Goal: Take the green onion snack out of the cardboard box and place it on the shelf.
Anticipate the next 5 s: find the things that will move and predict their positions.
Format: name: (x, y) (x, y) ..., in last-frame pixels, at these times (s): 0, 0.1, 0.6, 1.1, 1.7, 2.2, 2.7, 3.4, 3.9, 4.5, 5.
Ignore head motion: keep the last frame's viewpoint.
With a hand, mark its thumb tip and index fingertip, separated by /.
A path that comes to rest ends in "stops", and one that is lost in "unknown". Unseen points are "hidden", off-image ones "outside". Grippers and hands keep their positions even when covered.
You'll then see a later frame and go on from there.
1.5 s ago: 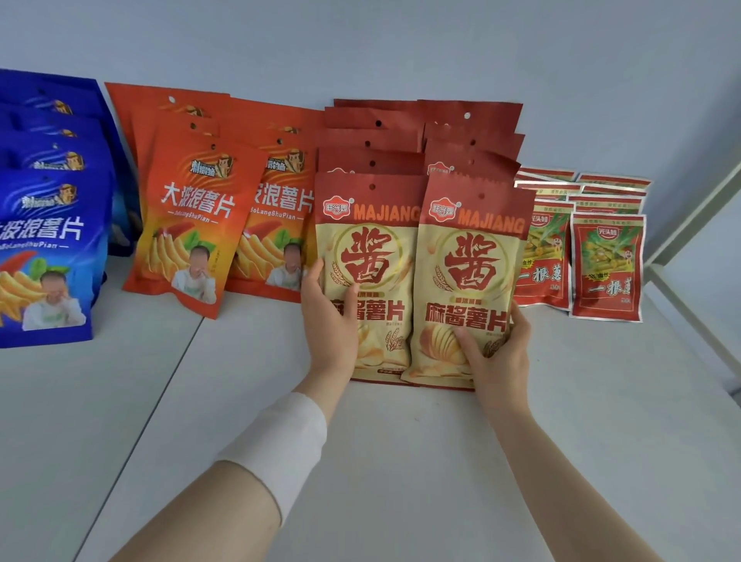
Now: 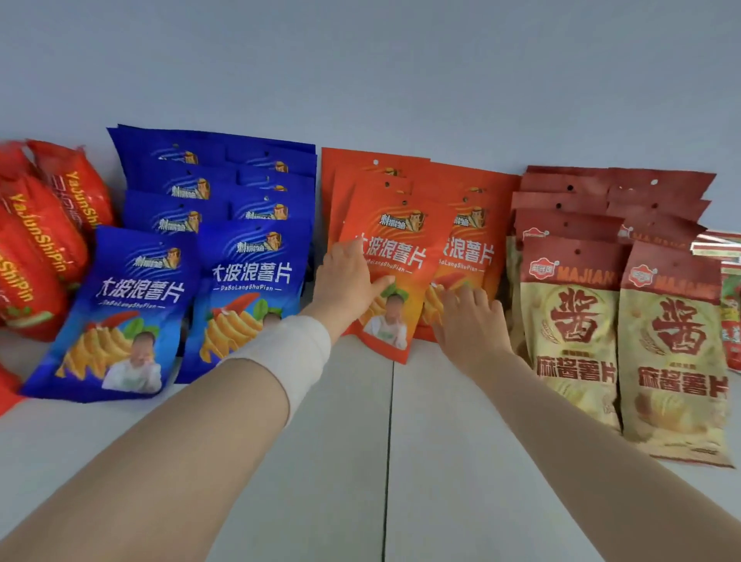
orange wavy chip bag: (389, 269) (385, 270) (373, 261) (363, 247) (369, 252) (380, 261) stops
blue wavy chip bag: (125, 313) (125, 313) (125, 313) (125, 313) (125, 313) (125, 313) (125, 313) (143, 310) (157, 267) (170, 266) (172, 271)
blue wavy chip bag: (248, 299) (248, 299) (248, 299) (248, 299) (248, 299) (248, 299) (248, 299) (254, 297) (279, 275) stops
left hand: (393, 274)/(360, 234) (395, 272)/(351, 230) (384, 267)/(331, 240) (377, 257)/(330, 245) (376, 260)/(367, 247) (344, 274)/(345, 256) (169, 338)/(176, 309) (150, 316)/(96, 279) (165, 286)/(110, 244) (162, 280)/(133, 256) (165, 287)/(143, 264)
right hand: (433, 311)/(444, 284) (435, 316)/(450, 286) (439, 318)/(483, 286) (443, 310)/(487, 279) (442, 309)/(481, 274) (403, 297)/(407, 272) (277, 344)/(268, 308) (221, 337)/(288, 291) (250, 324)/(307, 285) (246, 318)/(298, 292) (250, 321)/(289, 290)

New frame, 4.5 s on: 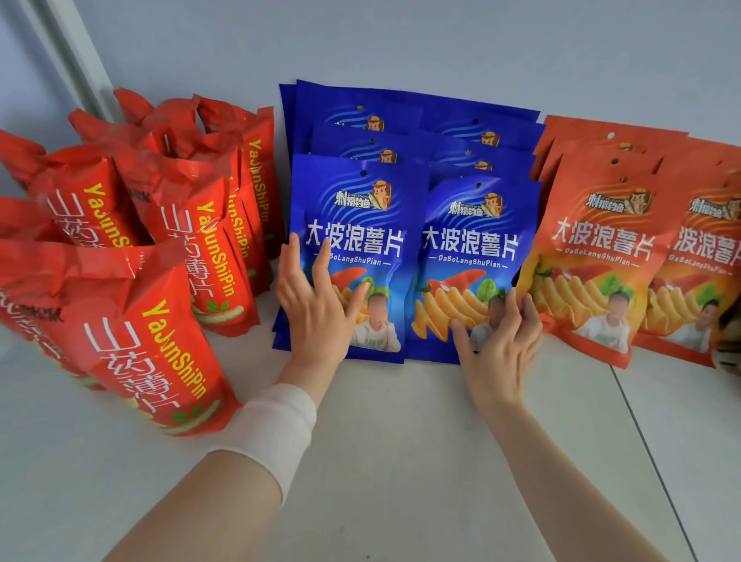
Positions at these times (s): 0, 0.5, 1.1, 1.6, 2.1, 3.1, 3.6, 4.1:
blue wavy chip bag: (357, 255) (354, 260) (354, 264) (359, 291) (355, 304) stops
blue wavy chip bag: (469, 267) (467, 269) (465, 274) (468, 283) (469, 292) stops
red yam chip bag: (29, 311) (29, 311) (29, 311) (29, 311) (29, 311) (89, 283) (78, 279) (70, 279)
red yam chip bag: (137, 338) (137, 338) (137, 338) (137, 338) (137, 338) (204, 300) (212, 283) (200, 286)
left hand: (364, 274)/(322, 244) (365, 282)/(330, 253) (365, 288)/(333, 252) (374, 290)/(353, 249) (120, 370)/(74, 320) (89, 319)/(28, 259) (69, 316)/(35, 258) (67, 320)/outside
right hand: (451, 321)/(505, 291) (452, 324)/(499, 289) (449, 344)/(494, 297) (448, 337)/(467, 291) (296, 358)/(296, 312) (165, 381)/(232, 322) (176, 354)/(239, 302) (188, 367)/(244, 304)

